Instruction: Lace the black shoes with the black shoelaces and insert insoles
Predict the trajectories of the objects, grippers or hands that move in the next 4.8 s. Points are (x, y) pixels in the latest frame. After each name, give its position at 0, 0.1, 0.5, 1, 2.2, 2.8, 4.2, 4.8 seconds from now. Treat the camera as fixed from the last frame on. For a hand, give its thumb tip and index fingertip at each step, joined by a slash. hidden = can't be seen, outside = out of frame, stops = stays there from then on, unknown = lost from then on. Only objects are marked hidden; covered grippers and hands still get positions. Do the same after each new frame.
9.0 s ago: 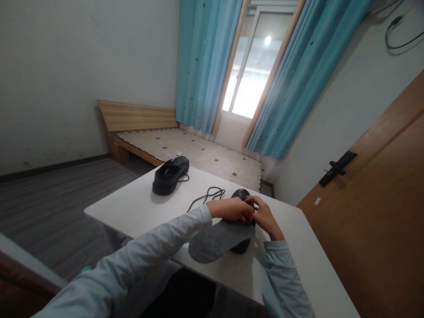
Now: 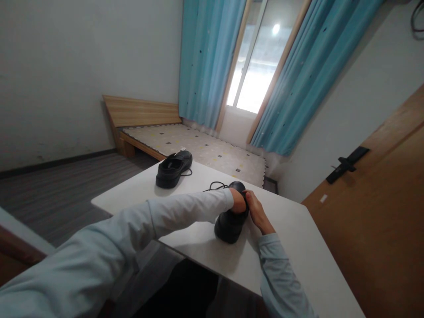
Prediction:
black shoe: (231, 216) (231, 216) (232, 213) (231, 211) (230, 211) (230, 211) (229, 211) (226, 210)
black shoelace: (217, 185) (217, 185) (217, 185) (215, 189) (215, 189) (214, 189) (214, 193) (213, 194)
right hand: (247, 193)/(242, 193) (247, 193)/(242, 193) (244, 193)/(241, 190) (241, 199)/(237, 190) (240, 200)/(235, 182) (239, 199)/(232, 188) (238, 199)/(231, 188) (237, 189)/(235, 185)

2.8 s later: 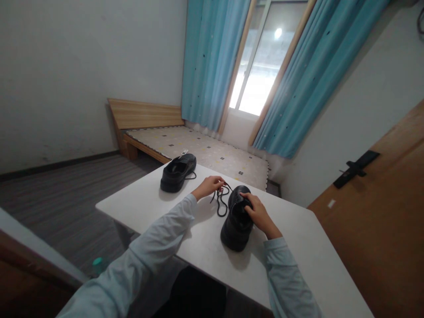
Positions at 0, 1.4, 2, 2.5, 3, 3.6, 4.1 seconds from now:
left hand: (224, 184)/(225, 186) (230, 190)/(229, 189) (233, 191)/(232, 191) (235, 192)/(235, 191) (236, 192)/(236, 194) (237, 192)/(238, 193) (241, 193)/(241, 194)
right hand: (247, 207)/(239, 194) (246, 207)/(238, 194) (244, 196)/(242, 191) (247, 199)/(242, 190) (241, 195)/(239, 195) (241, 194)/(240, 195) (248, 193)/(246, 193)

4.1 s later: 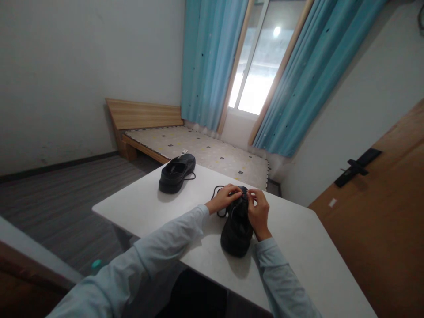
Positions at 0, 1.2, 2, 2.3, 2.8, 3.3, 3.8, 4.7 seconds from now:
black shoelace: (221, 202) (220, 200) (219, 193) (219, 193) (220, 194) (222, 200) (222, 199) (230, 187)
left hand: (241, 194)/(242, 195) (247, 200)/(248, 200) (251, 200)/(250, 200) (250, 200)/(250, 200) (250, 200)/(249, 202) (228, 184)/(226, 184) (213, 196)/(211, 192) (235, 173)/(231, 176)
right hand: (249, 194)/(247, 194) (262, 200)/(256, 198) (259, 200)/(254, 199) (258, 200)/(258, 201) (256, 199)/(255, 204) (262, 200)/(260, 203) (270, 199)/(268, 203) (272, 195)/(269, 199)

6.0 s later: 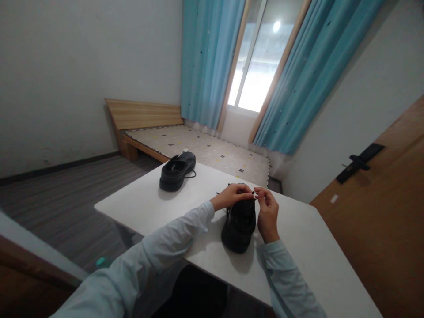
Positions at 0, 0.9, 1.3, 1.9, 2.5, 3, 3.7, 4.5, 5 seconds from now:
black shoelace: (229, 199) (230, 193) (229, 180) (247, 158) (263, 146) (274, 136) (266, 145) (235, 177) (225, 202)
left hand: (254, 197)/(252, 197) (249, 179)/(244, 181) (245, 155)/(241, 158) (257, 113)/(254, 119) (293, 86)/(286, 95) (313, 66)/(307, 76) (296, 86)/(292, 93) (265, 131)/(264, 132) (245, 188)/(246, 189)
right hand: (258, 191)/(255, 191) (239, 199)/(248, 190) stops

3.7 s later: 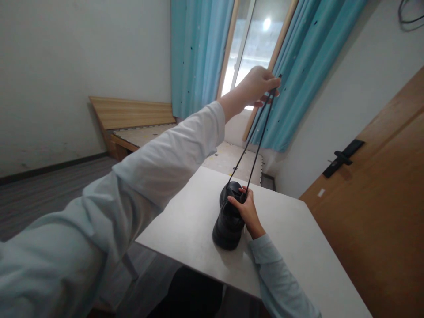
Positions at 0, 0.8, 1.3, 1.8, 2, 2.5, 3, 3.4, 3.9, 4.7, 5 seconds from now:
black shoelace: (254, 141) (225, 174) (216, 199) (216, 196) (216, 196) (215, 197) (215, 197) (215, 198) (215, 198) (214, 192) (215, 191)
left hand: (280, 83)/(277, 89) (253, 128)/(252, 129) (235, 185)/(237, 186) (223, 187)/(224, 186) (223, 188)/(225, 187) (221, 189)/(224, 188) (224, 189)/(226, 187) (227, 189)/(226, 189) (227, 190)/(226, 190) (209, 181)/(215, 179) (213, 170)/(212, 173)
right hand: (230, 196)/(242, 187) (231, 196)/(246, 183) (229, 196)/(244, 182) (236, 191)/(235, 188) (236, 192)/(233, 191) (234, 196)/(232, 191) (232, 195)/(231, 190) (232, 194)/(231, 191) (233, 196)/(231, 194) (236, 193)/(234, 194) (241, 190)/(237, 191)

